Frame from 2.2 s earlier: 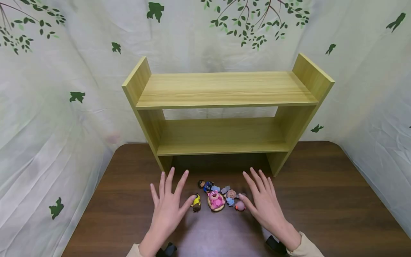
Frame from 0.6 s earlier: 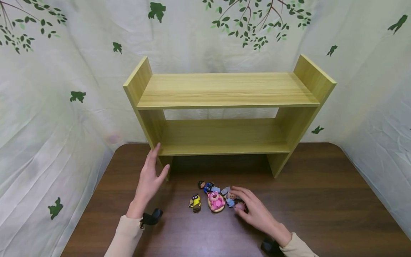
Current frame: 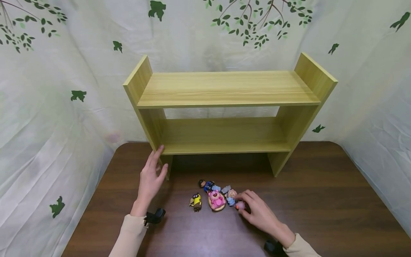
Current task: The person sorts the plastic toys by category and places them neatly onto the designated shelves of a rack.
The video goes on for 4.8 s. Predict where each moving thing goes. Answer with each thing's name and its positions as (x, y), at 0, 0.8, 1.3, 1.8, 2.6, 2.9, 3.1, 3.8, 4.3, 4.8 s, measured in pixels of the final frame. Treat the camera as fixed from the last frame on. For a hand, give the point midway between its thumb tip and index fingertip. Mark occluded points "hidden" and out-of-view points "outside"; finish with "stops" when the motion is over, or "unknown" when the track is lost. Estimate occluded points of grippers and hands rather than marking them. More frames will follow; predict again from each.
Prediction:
small pink duck toy: (240, 206) (242, 206) (241, 203) (239, 198) (230, 185) (226, 179) (222, 175) (210, 166) (201, 160) (192, 157)
right hand: (231, 204) (233, 207) (231, 202) (229, 196) (222, 183) (217, 178) (213, 175) (201, 164) (192, 159) (184, 154)

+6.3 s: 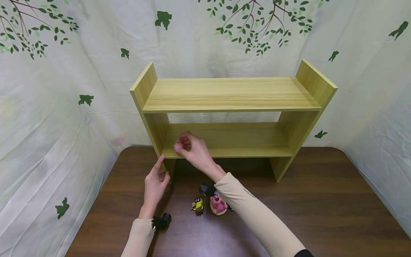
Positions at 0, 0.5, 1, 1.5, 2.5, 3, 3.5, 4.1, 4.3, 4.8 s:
right hand: (171, 143) (168, 144) (166, 144) (166, 143) (175, 143) (183, 145) (192, 152) (201, 168) (204, 175) (208, 187)

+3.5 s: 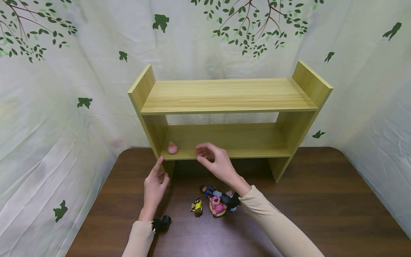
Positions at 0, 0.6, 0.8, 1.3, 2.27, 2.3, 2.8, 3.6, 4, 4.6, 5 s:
pink bear toy on a cream base: (217, 206) (217, 206) (217, 206) (217, 206) (217, 205) (217, 205) (217, 205) (217, 205) (216, 202) (215, 198) (215, 194)
right hand: (191, 153) (199, 168) (202, 176) (207, 188) (210, 200) (210, 200) (210, 202) (210, 203) (210, 200) (210, 196) (209, 192)

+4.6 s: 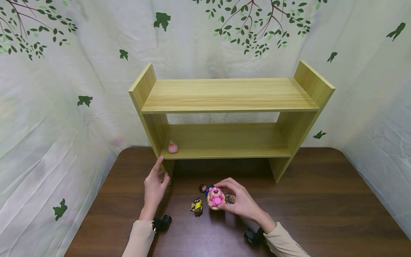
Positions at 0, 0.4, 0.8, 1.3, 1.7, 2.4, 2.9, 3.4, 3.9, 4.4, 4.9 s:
pink bear toy on a cream base: (216, 198) (216, 194) (214, 186) (212, 179) (211, 172) (208, 163) (204, 157) (202, 153) (198, 149) (196, 146) (196, 144)
right hand: (211, 196) (210, 193) (209, 185) (207, 178) (206, 170) (202, 161) (198, 155) (196, 152) (192, 147) (190, 143) (190, 142)

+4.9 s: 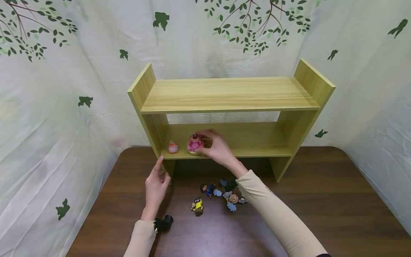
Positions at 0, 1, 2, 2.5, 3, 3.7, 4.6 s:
right hand: (190, 142) (191, 142) (207, 149) (208, 158) (206, 168) (206, 180) (202, 188)

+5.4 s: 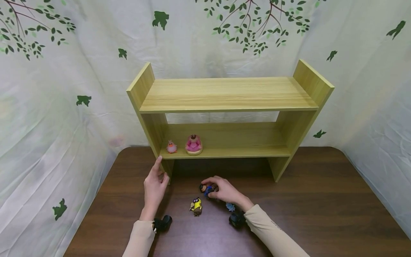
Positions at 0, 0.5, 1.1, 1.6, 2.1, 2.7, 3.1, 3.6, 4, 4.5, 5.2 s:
toy man in a blue jacket: (207, 189) (209, 188) (209, 189) (209, 187) (211, 184) (215, 174) (216, 169) (217, 160) (217, 153) (218, 149) (217, 146)
right hand: (199, 189) (200, 186) (200, 187) (201, 184) (202, 182) (207, 173) (208, 166) (209, 158) (210, 153) (210, 147) (210, 143)

